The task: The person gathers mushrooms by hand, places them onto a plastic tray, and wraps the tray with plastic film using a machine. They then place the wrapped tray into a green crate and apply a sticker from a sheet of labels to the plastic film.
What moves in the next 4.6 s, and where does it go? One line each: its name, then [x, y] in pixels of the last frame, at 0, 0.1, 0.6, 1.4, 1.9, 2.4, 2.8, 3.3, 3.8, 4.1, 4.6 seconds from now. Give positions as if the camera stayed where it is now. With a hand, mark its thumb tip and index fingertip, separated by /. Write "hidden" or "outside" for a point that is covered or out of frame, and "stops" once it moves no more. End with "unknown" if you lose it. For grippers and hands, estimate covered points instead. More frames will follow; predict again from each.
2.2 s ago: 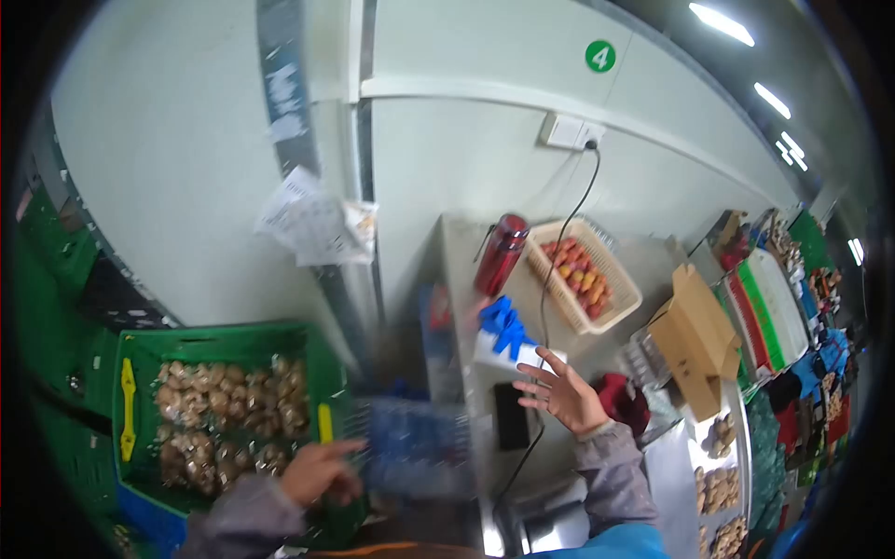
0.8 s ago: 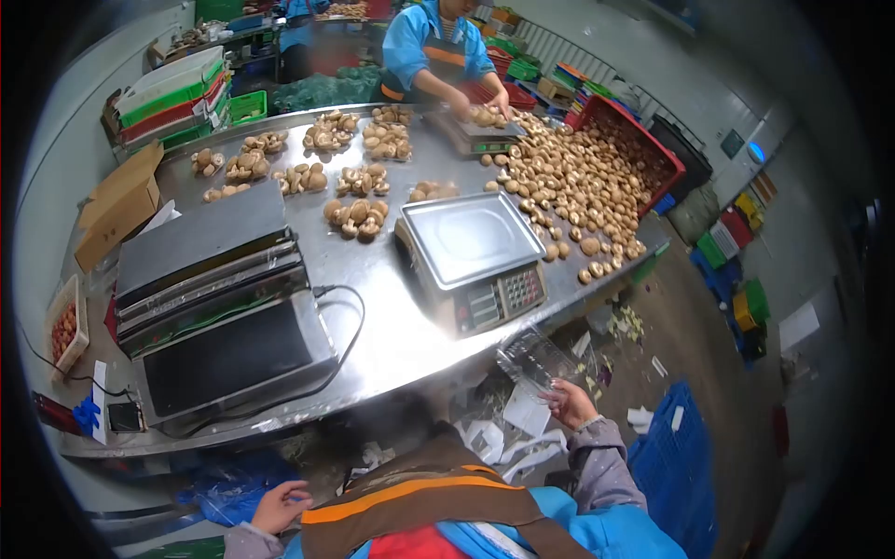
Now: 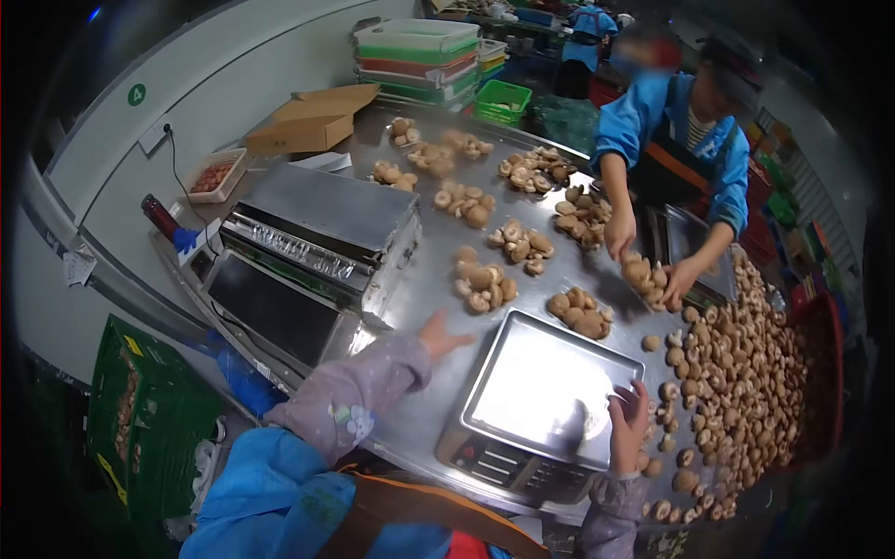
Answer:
clear tray of mushrooms: [484, 284] [484, 284] [495, 293] [340, 202] [323, 198] [322, 194] [311, 203] [293, 189] [293, 189] [343, 223] [321, 267]
clear plastic wrapping film: [301, 252] [301, 252] [301, 252] [301, 252] [301, 252] [301, 252] [301, 252] [289, 246] [244, 196] [330, 217] [297, 234]
left hand: [474, 338]/[444, 307] [475, 301]/[445, 264] [487, 274]/[474, 258] [328, 193]/[323, 176] [309, 184]/[318, 172] [302, 193]/[313, 160] [299, 212]/[321, 181] [238, 217]/[250, 216] [210, 181]/[218, 194] [315, 180]/[316, 180] [298, 219]/[297, 251]
right hand: [610, 404]/[631, 382] [575, 355]/[589, 328] [493, 301]/[497, 283] [336, 203]/[358, 181] [335, 197]/[349, 180] [351, 191]/[358, 192] [327, 203]/[338, 184] [350, 264]/[335, 254] [295, 204]/[299, 212] [361, 191]/[364, 187] [324, 217]/[313, 237]

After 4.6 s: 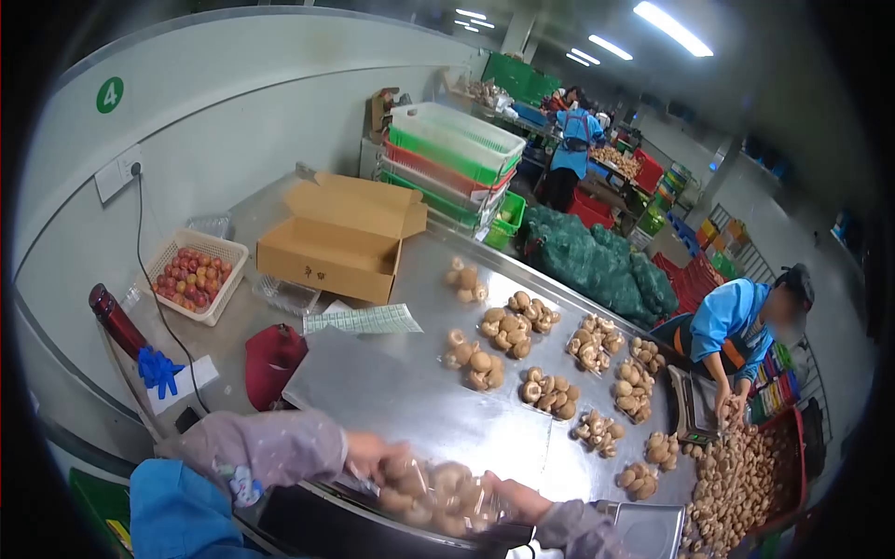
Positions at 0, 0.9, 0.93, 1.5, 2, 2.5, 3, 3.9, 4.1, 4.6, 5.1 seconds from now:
clear tray of mushrooms: [436, 496] [403, 555] [403, 557] outside outside hidden hidden hidden hidden hidden hidden
clear tray of mushrooms: [638, 479] [638, 479] [638, 479] [638, 479] [638, 479] [638, 479] [638, 479] [638, 479] [637, 479] [620, 446] [445, 436]
clear plastic wrapping film: [441, 489] [399, 551] [399, 552] [405, 493] stops
left hand: [403, 444]/[395, 476] [331, 515]/[320, 524] [328, 516]/[317, 524] outside outside unknown
right hand: [488, 474]/[469, 494] [477, 552]/outside [477, 552]/outside outside unknown

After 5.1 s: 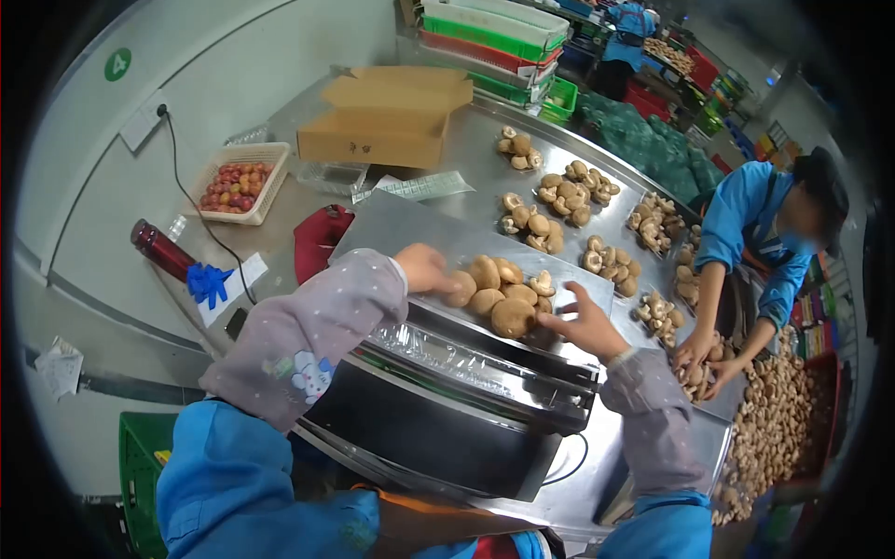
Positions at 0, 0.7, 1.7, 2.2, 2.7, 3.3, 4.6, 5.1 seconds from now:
clear tray of mushrooms: [501, 296] [479, 284] [449, 439] [442, 441] [433, 463] outside hidden hidden
clear plastic wrapping film: [454, 358] [456, 345] [455, 423] [437, 432] [457, 360] stops
left hand: [454, 292]/[438, 270] [339, 304]/[357, 317] [422, 394]/[406, 400] [386, 395]/[377, 402] [401, 439]/[399, 437] outside/[394, 556] [156, 436]/[139, 408] [674, 369]/[670, 347]
right hand: [542, 321]/[565, 291] [636, 400]/[644, 405] [505, 412]/[507, 437] [522, 436]/[514, 453] [438, 467]/[440, 457] outside [368, 512]/[359, 495] [686, 346]/[688, 337]

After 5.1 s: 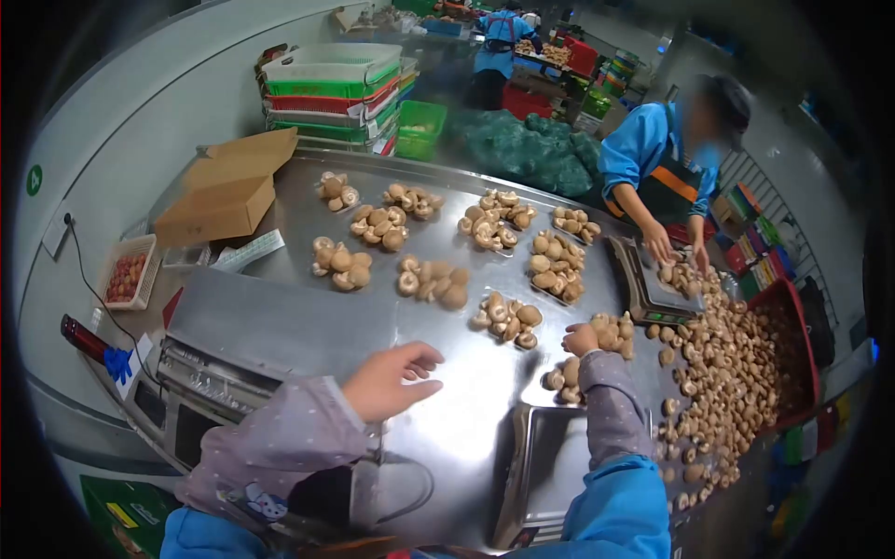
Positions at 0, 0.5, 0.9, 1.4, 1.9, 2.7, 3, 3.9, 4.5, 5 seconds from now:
clear tray of mushrooms: [506, 320] [500, 344] [472, 337] [269, 340] [248, 339] [251, 334] [237, 390] [243, 487] outside outside
clear plastic wrapping film: [243, 397] [243, 397] [243, 397] [243, 397] [261, 399] [306, 351] [304, 404] [318, 475] [331, 414] [331, 414]
left hand: [435, 385]/[434, 360] [476, 372]/[445, 342] [441, 356]/[413, 308] [236, 343]/[239, 300] [195, 371]/[210, 369] [244, 298]/[245, 303] [228, 347]/[236, 374] [200, 440]/[198, 450] [214, 537]/[229, 526] [192, 558]/[195, 548]
right hand: [562, 340]/[564, 328] [531, 340]/[525, 326] [518, 330]/[506, 308] [323, 334]/[323, 312] [333, 421]/[321, 415] [314, 315]/[319, 327] [300, 378]/[301, 395] [339, 483]/[340, 491] [284, 551]/[286, 541] outside/[191, 521]

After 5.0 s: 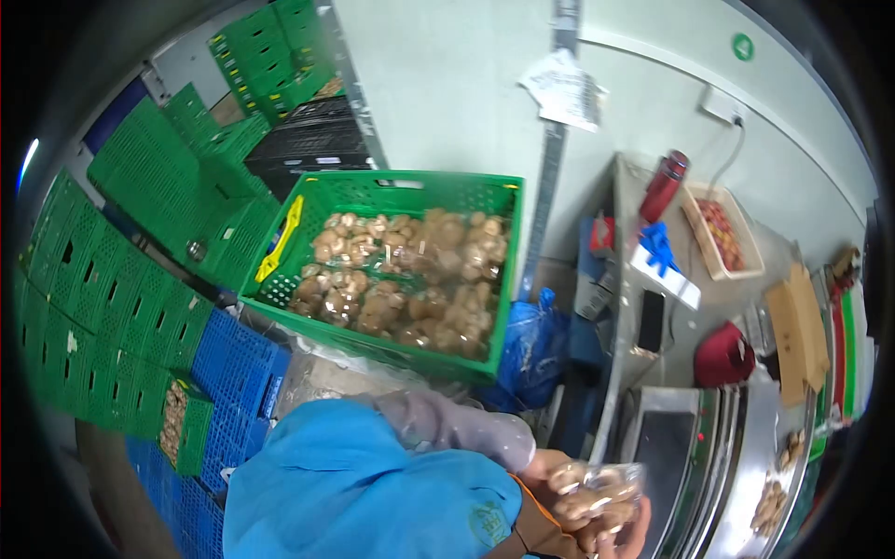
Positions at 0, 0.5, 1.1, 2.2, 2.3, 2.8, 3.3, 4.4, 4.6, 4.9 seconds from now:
clear tray of mushrooms: [594, 500] [394, 284] [427, 314] hidden hidden hidden hidden hidden hidden hidden
clear tray of mushrooms: outside outside outside hidden outside outside [758, 500] stops
left hand: [575, 492]/[593, 497] [399, 280]/[404, 271] [421, 295]/[416, 278] outside outside outside/[769, 532] [733, 494]/[783, 472] [738, 497]/[767, 487] [735, 500]/[762, 493] [739, 502]/[764, 494]
right hand: [587, 531]/[628, 493] [452, 318]/[441, 288] [469, 359]/[474, 339] unknown

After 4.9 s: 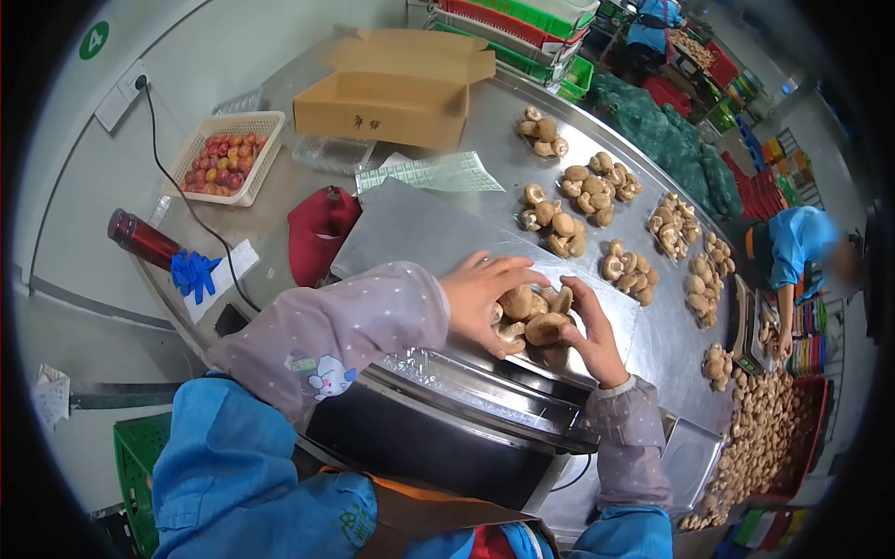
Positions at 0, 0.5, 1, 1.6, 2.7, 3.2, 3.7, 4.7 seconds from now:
clear tray of mushrooms: [531, 316] [536, 328] [537, 311] [529, 317] [462, 464] [445, 469] [429, 496] outside
clear plastic wrapping film: [468, 383] [468, 383] [468, 383] [488, 372] [466, 446] [452, 451] [470, 400] hidden
left hand: [508, 352]/[539, 287] [517, 339]/[537, 292] [517, 326]/[539, 267] [405, 358]/[419, 352] [442, 408]/[411, 425] [400, 418]/[386, 426] [411, 465]/[412, 459] outside/[161, 553]
right hand: [562, 323]/[570, 278] [571, 318]/[559, 291] [552, 354]/[573, 290] [588, 420]/[588, 420] [518, 441]/[514, 459] [534, 455]/[525, 465] [448, 478]/[447, 476] outside/[184, 558]

